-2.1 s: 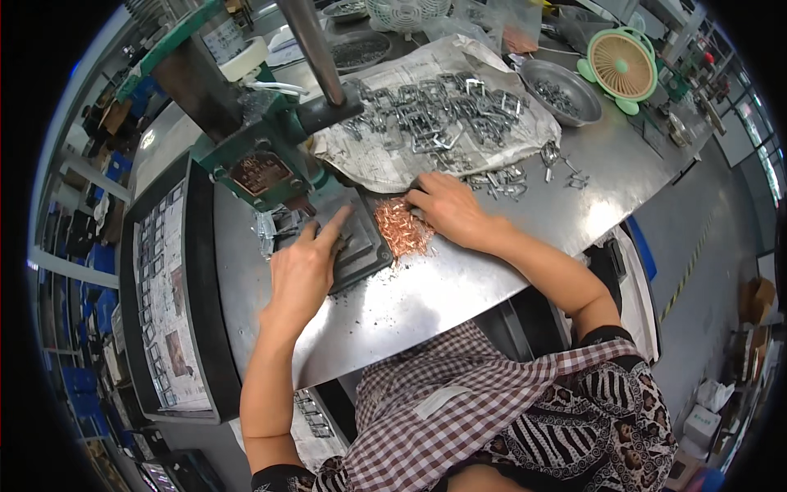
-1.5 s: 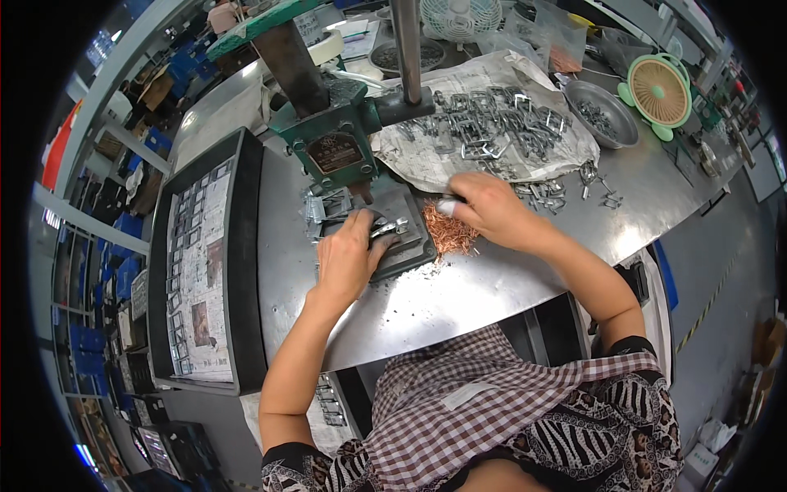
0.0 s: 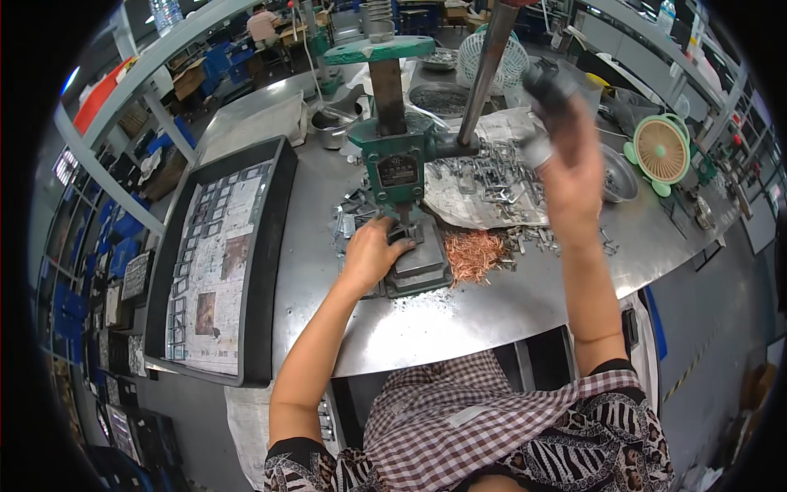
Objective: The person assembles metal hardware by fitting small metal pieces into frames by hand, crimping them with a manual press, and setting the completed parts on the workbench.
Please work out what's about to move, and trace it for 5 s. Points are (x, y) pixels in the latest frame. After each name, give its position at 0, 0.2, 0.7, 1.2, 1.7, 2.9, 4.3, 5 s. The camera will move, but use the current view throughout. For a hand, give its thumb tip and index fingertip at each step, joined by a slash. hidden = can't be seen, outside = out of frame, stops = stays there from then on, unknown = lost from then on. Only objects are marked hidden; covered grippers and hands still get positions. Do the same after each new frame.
steel press lever with red knob: (487, 68) (491, 74) (492, 213) (452, 93) stops
metal buckle frame: (400, 234) (402, 230) (410, 233) (419, 271) (446, 290) (458, 287) (389, 316) (389, 316)
metal buckle frame: hidden hidden hidden (405, 267) (405, 267) (405, 267) (364, 277) (484, 308)
left hand: (410, 243)/(391, 221) (413, 242)/(393, 222) (416, 239)/(401, 212) (403, 267)/(405, 252) (424, 279)/(446, 273) (457, 303)/(433, 288) (349, 298)/(352, 283) (456, 315)/(466, 305)
right hand: (521, 137)/(538, 77) (629, 40)/outside (489, 363)/(491, 342) (575, 227)/(574, 219) (548, 293)/(546, 276) (462, 306)/(462, 274) (509, 243)/(508, 228) (519, 272)/(511, 255)

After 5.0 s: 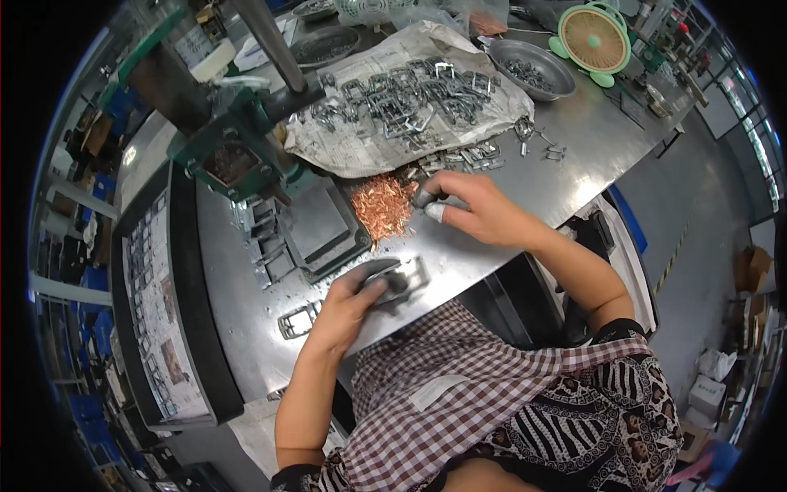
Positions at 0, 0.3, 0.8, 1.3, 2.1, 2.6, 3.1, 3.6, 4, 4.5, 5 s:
metal buckle frame: (401, 278) (411, 278) (407, 247) (335, 232) (383, 247) (423, 253) (412, 262) (418, 245) (388, 244) (380, 258) (373, 262)
small metal buckle insert: hidden hidden hidden hidden (472, 215) (451, 221) (417, 265) hidden hidden hidden hidden
left hand: (386, 282)/(396, 264) (410, 280)/(417, 255) (389, 269)/(399, 247) (310, 250)/(316, 227) (359, 263)/(370, 245) (388, 259)/(411, 249) (379, 246)/(407, 257) (407, 269)/(411, 248) (380, 266)/(385, 244) (372, 271)/(379, 249) (373, 261)/(380, 245)
right hand: (443, 213)/(429, 196) (436, 271)/(425, 256) (468, 183)/(459, 169) (454, 160)/(447, 155) (487, 218)/(478, 204) (468, 233)/(452, 212) (443, 272)/(415, 248) (417, 142)/(409, 131) (419, 137)/(420, 132) (433, 115)/(407, 105) (408, 277)/(366, 244)

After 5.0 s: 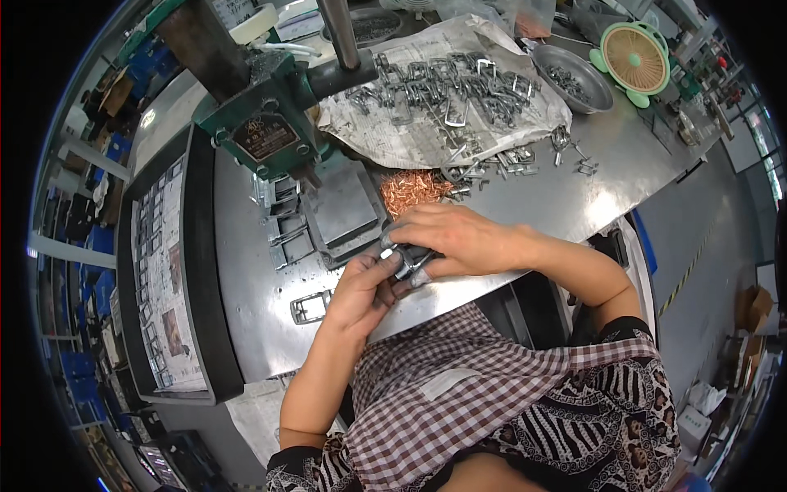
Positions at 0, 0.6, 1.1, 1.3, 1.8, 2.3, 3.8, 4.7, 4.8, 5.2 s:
metal buckle frame: (406, 258) (392, 259) (385, 258) (390, 265) (383, 267) (423, 288) (359, 249) hidden hidden hidden
left hand: (397, 254)/(404, 238) (412, 260)/(390, 221) (404, 259)/(386, 229) (403, 266)/(388, 233) (405, 269)/(377, 230) (434, 282)/(439, 275) (353, 244)/(342, 225) (331, 211)/(351, 172) (327, 212)/(347, 175) (336, 203)/(353, 166)
right hand: (430, 274)/(393, 236) (427, 272)/(404, 244) (420, 271)/(396, 250) (421, 274)/(396, 249) (414, 269)/(389, 247) (441, 313)/(397, 273) (378, 256)/(384, 238) (425, 189)/(415, 180) (428, 190)/(416, 182) (410, 179)/(407, 167)

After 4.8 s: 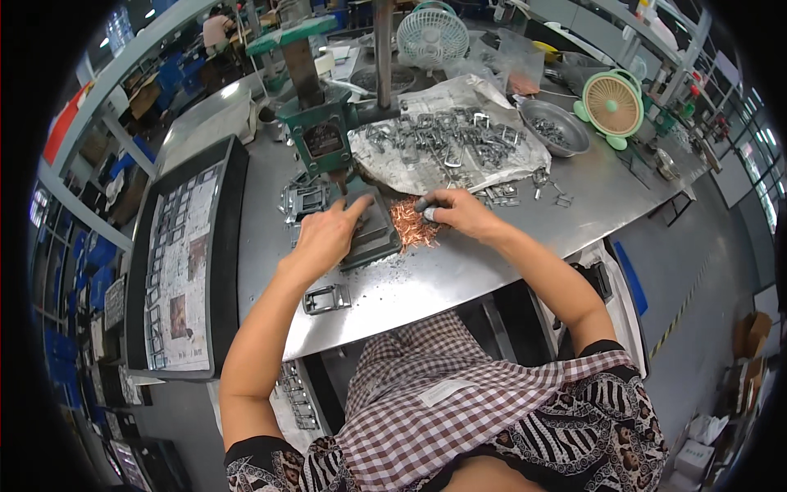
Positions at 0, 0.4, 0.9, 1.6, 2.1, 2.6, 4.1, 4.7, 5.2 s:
steel press lever with red knob: (384, 49) (384, 49) (384, 49) (384, 49) (399, 158) (414, 169) (384, 74) stops
metal buckle frame: hidden hidden (362, 222) (359, 214) (349, 211) (351, 208) (394, 272) (396, 263) (388, 273)
left hand: (346, 225)/(366, 196) (353, 220)/(371, 190) (369, 231)/(353, 213) (366, 220)/(351, 206) (360, 221)/(338, 206) (361, 215)/(339, 198) (401, 253)/(403, 256) (413, 277)/(389, 263) (398, 281)/(377, 268)
right hand: (430, 216)/(421, 210) (416, 206)/(414, 197) (376, 209)/(371, 198) (390, 220)/(370, 199) (485, 332)/(433, 285) (438, 337)/(424, 285) (507, 247)/(513, 234) (425, 275)/(413, 260) (410, 282)/(402, 252)

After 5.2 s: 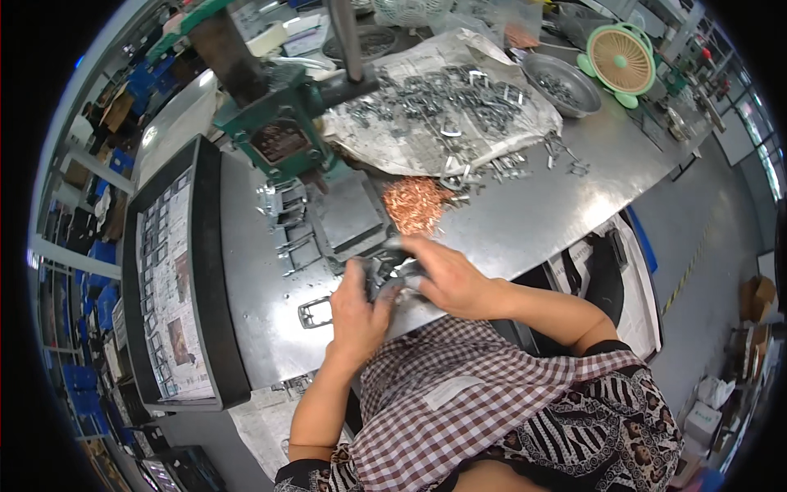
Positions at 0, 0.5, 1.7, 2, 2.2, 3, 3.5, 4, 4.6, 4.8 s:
metal buckle frame: (386, 272) (336, 263) (348, 271) (345, 266) (342, 277) (330, 276) (338, 299) (342, 310) (337, 284) (355, 287)
left hand: (398, 281)/(373, 268) (341, 264)/(323, 267) (352, 275)/(341, 262) (349, 271)/(335, 258) (356, 282)/(330, 263) (317, 288)/(312, 268) (341, 314)/(312, 290) (349, 319)/(330, 303) (369, 299)/(343, 270) (356, 293)/(345, 271)
right hand: (412, 278)/(399, 247) (359, 273)/(343, 239) (365, 293)/(358, 268) (374, 278)/(368, 252) (368, 285)/(363, 268) (352, 288)/(341, 256) (356, 306)/(347, 274) (364, 322)/(354, 289) (352, 295)/(342, 271) (378, 271)/(369, 247)

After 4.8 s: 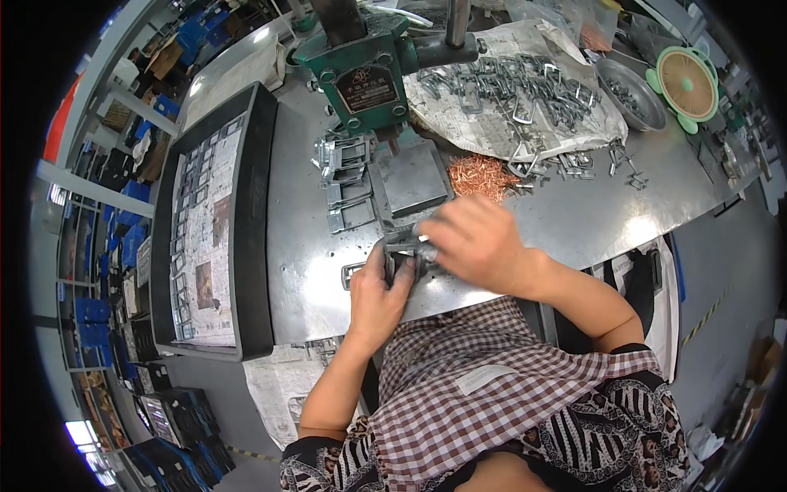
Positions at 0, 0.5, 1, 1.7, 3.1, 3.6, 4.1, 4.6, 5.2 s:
metal buckle frame: (405, 257) (398, 262) (420, 261) (419, 258) (400, 269) (374, 258) (368, 247) (361, 248) (361, 248)
metal buckle frame: (352, 214) (352, 214) (352, 214) (352, 214) (352, 214) (352, 214) (352, 214) (359, 212) (319, 226)
left hand: (405, 263)/(397, 240) (400, 279)/(386, 238) (416, 243)/(428, 245) (430, 276)/(406, 251) (368, 229)/(401, 241) (361, 246)/(372, 232) (364, 243)/(365, 231) (361, 249)/(352, 221) (304, 210)/(317, 206)
right hand: (436, 244)/(432, 218) (414, 281)/(417, 262) (494, 260)/(490, 243) (454, 266)/(441, 256) (440, 276)/(435, 256) (464, 274)/(454, 264) (516, 211)/(510, 196) (495, 201)/(493, 181) (501, 202)/(498, 180)

